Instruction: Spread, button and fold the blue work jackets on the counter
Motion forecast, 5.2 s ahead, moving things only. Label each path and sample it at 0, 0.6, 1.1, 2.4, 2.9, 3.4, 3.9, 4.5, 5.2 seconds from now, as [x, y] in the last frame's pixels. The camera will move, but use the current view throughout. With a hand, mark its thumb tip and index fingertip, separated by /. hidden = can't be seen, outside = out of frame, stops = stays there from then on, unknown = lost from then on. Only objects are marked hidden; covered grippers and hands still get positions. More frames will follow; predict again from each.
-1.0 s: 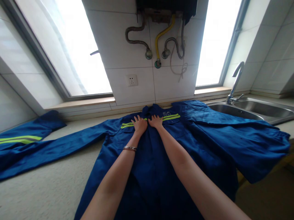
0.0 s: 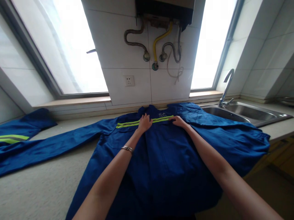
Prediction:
left hand: [152, 120]/[150, 116] [174, 135]/[171, 128] [174, 135]/[172, 128] [172, 132]/[168, 123] [172, 132]/[168, 123] [160, 128]/[159, 122] [161, 129]/[160, 122] [137, 125]/[139, 125] [127, 129]/[130, 128]
right hand: [174, 122]/[168, 119] [171, 118]/[169, 116] [170, 122]/[167, 121] [172, 123]/[168, 124] [172, 124]/[168, 124] [167, 111]/[169, 112] [168, 117]/[170, 117] [168, 119]/[168, 120] [169, 119]/[167, 120]

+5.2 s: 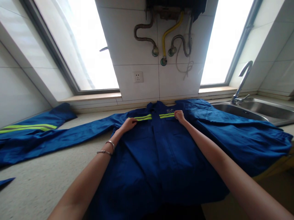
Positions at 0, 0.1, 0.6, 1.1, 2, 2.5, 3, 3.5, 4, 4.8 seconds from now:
left hand: [136, 122]/[139, 122] [136, 122]/[138, 121] [136, 123]/[139, 123] [137, 124]/[139, 124] [141, 115]/[136, 116] [142, 121]/[142, 120] [137, 123]/[139, 123] [138, 121]/[139, 120] [141, 124]/[142, 120] [141, 124]/[141, 118]
right hand: [176, 115]/[175, 116] [176, 115]/[175, 115] [176, 114]/[175, 116] [176, 114]/[175, 116] [176, 114]/[175, 115] [176, 114]/[175, 115] [176, 114]/[175, 115] [176, 114]/[174, 116] [167, 117]/[166, 114] [166, 119]/[166, 114]

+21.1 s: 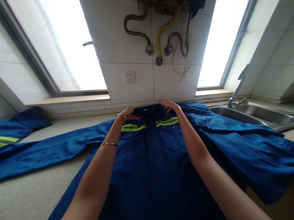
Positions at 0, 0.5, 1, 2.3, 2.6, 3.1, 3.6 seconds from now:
right hand: [159, 101]/[159, 104] [161, 109]/[161, 109] [162, 111]/[161, 108] [158, 107]/[158, 104] [161, 111]/[160, 107] [164, 109]/[165, 105] [151, 119]/[151, 116]

